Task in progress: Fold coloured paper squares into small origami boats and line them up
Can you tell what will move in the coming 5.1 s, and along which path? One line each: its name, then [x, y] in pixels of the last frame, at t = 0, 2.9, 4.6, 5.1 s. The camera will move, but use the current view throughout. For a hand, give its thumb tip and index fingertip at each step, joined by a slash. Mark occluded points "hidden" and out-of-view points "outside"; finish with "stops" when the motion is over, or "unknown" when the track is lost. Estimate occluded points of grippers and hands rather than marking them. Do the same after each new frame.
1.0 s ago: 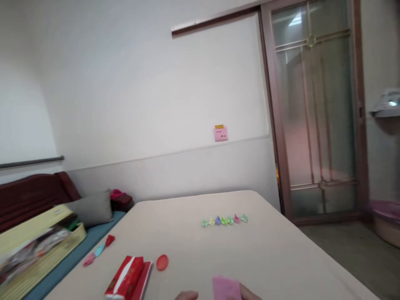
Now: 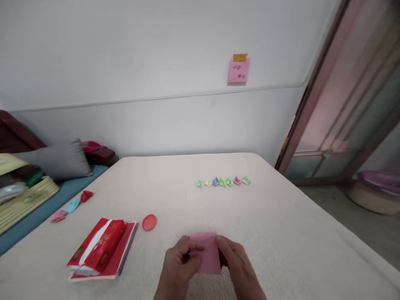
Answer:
pink origami paper: [206, 253] [199, 242] [203, 246] [205, 253]
left hand: [200, 256]/[206, 250] [193, 255]/[195, 249] [206, 252]/[186, 233] [201, 257]/[194, 239]
right hand: [214, 235]/[216, 257] [216, 247]/[220, 224] unknown

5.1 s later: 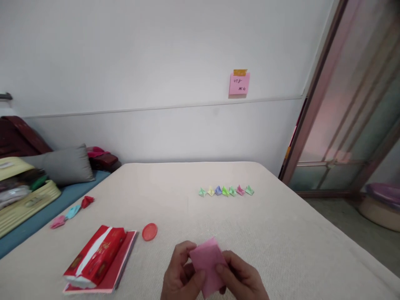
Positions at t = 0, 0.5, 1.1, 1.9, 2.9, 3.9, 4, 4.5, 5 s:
left hand: [204, 269]/[197, 250] [203, 263]/[205, 267] [195, 260]/[201, 264] [202, 264]/[196, 259] [197, 261]/[199, 256] [204, 267]/[201, 260] [205, 267]/[201, 261] [207, 268]/[201, 254] [207, 266]/[201, 255]
right hand: [216, 263]/[214, 272] [212, 264]/[207, 266] [216, 265]/[212, 263] [218, 267]/[212, 272] [214, 263]/[216, 265] [214, 268]/[216, 267] [214, 267]/[216, 267] [213, 267]/[216, 272] [213, 262]/[215, 259]

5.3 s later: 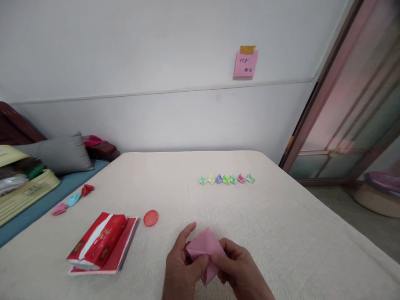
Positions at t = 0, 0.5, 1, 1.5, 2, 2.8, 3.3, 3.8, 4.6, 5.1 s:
pink origami paper: [206, 253] [208, 254] [208, 253] [203, 239] [208, 272] [211, 259] [213, 259] [212, 256] [211, 258] [214, 262]
left hand: [209, 252]/[195, 224] [192, 236]/[193, 224] [210, 250]/[212, 262] [202, 240]/[201, 238] [198, 262]/[202, 236] [206, 255]/[208, 253] [197, 261]/[206, 264] [210, 257]/[205, 260] [213, 257]/[215, 264] [214, 261]/[217, 272]
right hand: [210, 252]/[215, 255] [213, 255]/[218, 263] [211, 250]/[219, 265] [210, 246]/[218, 266] [219, 255]/[216, 237] [220, 260]/[218, 264] [228, 258]/[225, 264] [214, 254]/[224, 260] [215, 257]/[220, 253] [215, 258]/[220, 273]

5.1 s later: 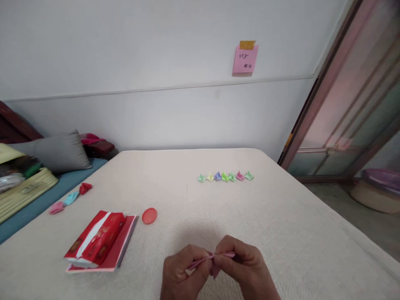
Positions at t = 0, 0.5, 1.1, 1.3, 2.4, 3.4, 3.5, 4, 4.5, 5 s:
pink origami paper: [212, 259] [211, 258] [212, 261] [213, 261] [214, 257] [211, 253] [212, 254] [211, 246] [203, 243] [203, 243]
left hand: [212, 258]/[215, 268] [208, 255]/[210, 263] [209, 255]/[208, 266] [204, 249]/[208, 266] [193, 232]/[200, 237] [205, 251]/[203, 238] [205, 252]/[203, 239] [204, 243]/[202, 235] [199, 235]/[200, 243] [199, 237]/[199, 244]
right hand: [213, 255]/[219, 269] [219, 246]/[216, 259] [212, 254]/[220, 269] [215, 251]/[221, 264] [217, 247]/[223, 258] [217, 249]/[221, 260] [217, 250]/[223, 261] [215, 241]/[221, 254] [213, 252]/[215, 258] [213, 257]/[211, 269]

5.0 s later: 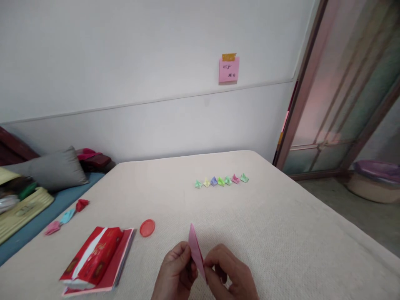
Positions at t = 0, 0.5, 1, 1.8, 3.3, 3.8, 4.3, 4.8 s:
pink origami paper: [197, 252] [197, 251] [199, 254] [204, 256] [203, 261] [201, 261] [202, 263] [202, 257]
left hand: [193, 245]/[193, 252] [192, 244]/[193, 251] [194, 246]/[196, 255] [196, 247]/[201, 256] [204, 263]/[201, 260] [199, 259]/[201, 253] [198, 260]/[201, 261] [198, 261]/[202, 270]
right hand: [207, 265]/[205, 277] [208, 264]/[209, 273] [209, 265]/[209, 273] [208, 250]/[211, 264] [207, 258]/[209, 251] [203, 254]/[206, 261] [209, 259]/[205, 258] [212, 263]/[207, 268]

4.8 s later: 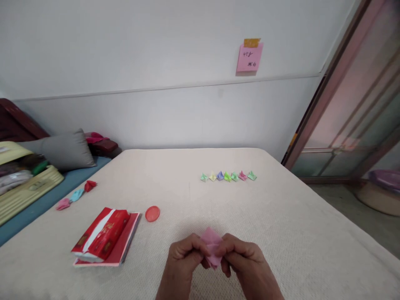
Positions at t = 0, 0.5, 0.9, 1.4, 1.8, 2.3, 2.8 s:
left hand: [208, 251]/[213, 260] [207, 256]/[211, 257] [210, 249]/[199, 253] [216, 250]/[204, 235] [214, 247]/[212, 255] [213, 244]/[211, 258] [204, 237]/[202, 261]
right hand: [222, 254]/[218, 258] [221, 255]/[214, 257] [221, 257]/[215, 260] [217, 246]/[226, 245] [214, 247]/[217, 247] [211, 247]/[214, 264] [212, 250]/[206, 248]

